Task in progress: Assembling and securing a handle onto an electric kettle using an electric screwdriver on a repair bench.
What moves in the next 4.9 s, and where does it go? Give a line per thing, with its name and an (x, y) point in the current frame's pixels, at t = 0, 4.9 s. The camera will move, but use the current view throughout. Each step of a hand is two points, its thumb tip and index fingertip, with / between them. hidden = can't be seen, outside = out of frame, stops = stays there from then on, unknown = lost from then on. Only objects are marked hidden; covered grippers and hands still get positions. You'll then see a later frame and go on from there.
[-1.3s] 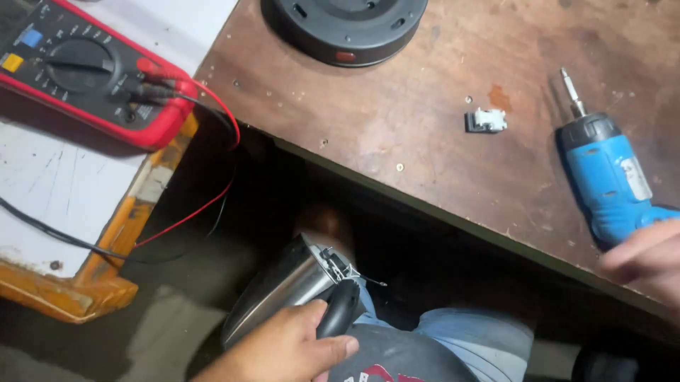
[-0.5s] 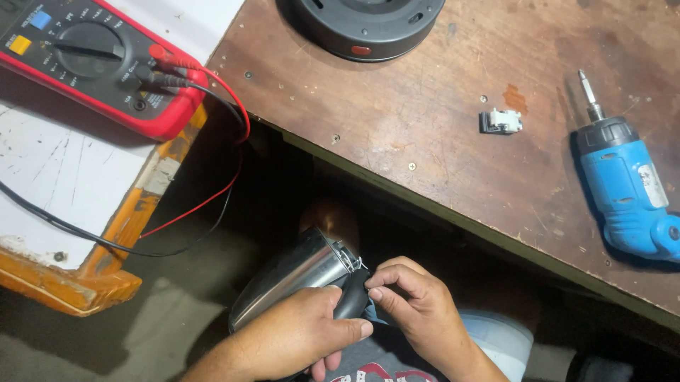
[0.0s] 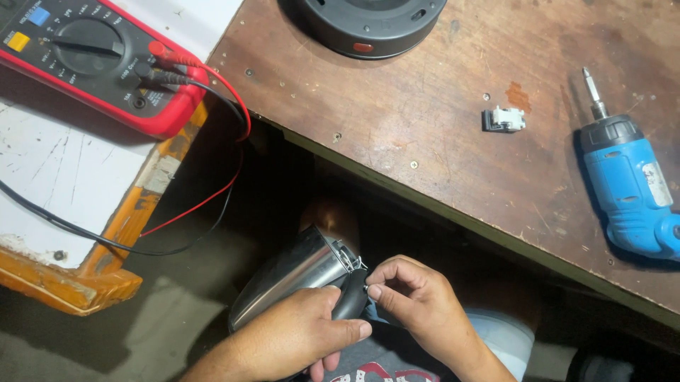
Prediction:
small metal screw: (367, 286) (368, 331)
left hand: (370, 328)/(341, 334) (370, 347)/(378, 310)

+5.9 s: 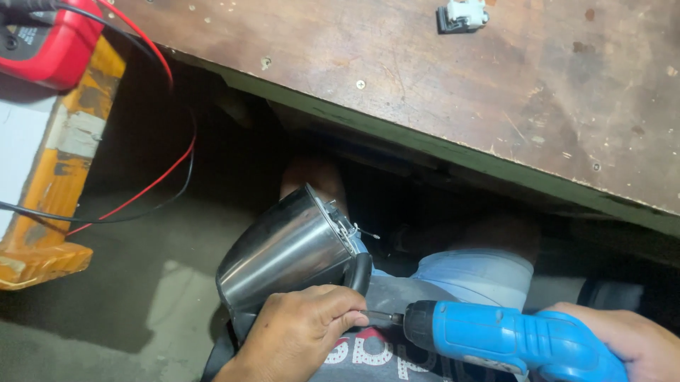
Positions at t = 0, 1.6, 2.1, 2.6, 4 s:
blue electric screwdriver: (491, 335) hidden hidden (428, 332) (448, 327)
small metal screw: hidden (343, 301) (336, 291) (329, 282) (345, 251)
left hand: (366, 320)/(362, 317) (354, 307)/(359, 303) (329, 269)/(343, 282) (325, 262)/(340, 280) (330, 276)/(317, 241)

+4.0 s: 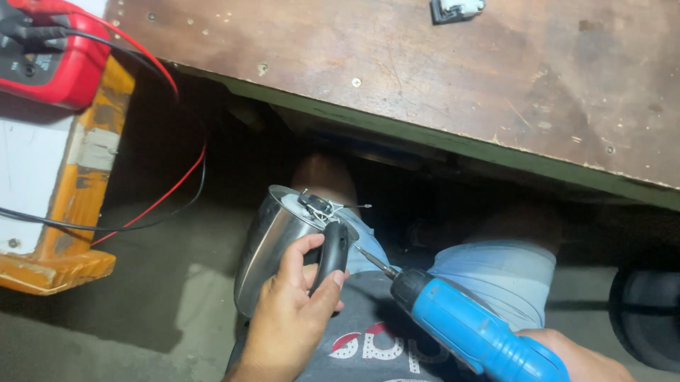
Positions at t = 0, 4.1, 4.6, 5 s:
stainless steel kettle with black handle: (294, 250) (286, 249) (289, 243) (331, 257)
blue electric screwdriver: (465, 323) (408, 327) (547, 216) outside
left hand: (338, 274)/(325, 241) (344, 293)/(325, 248) (316, 280)/(290, 229) (325, 279)/(307, 241)
right hand: outside/(512, 325) outside/(457, 348) unknown

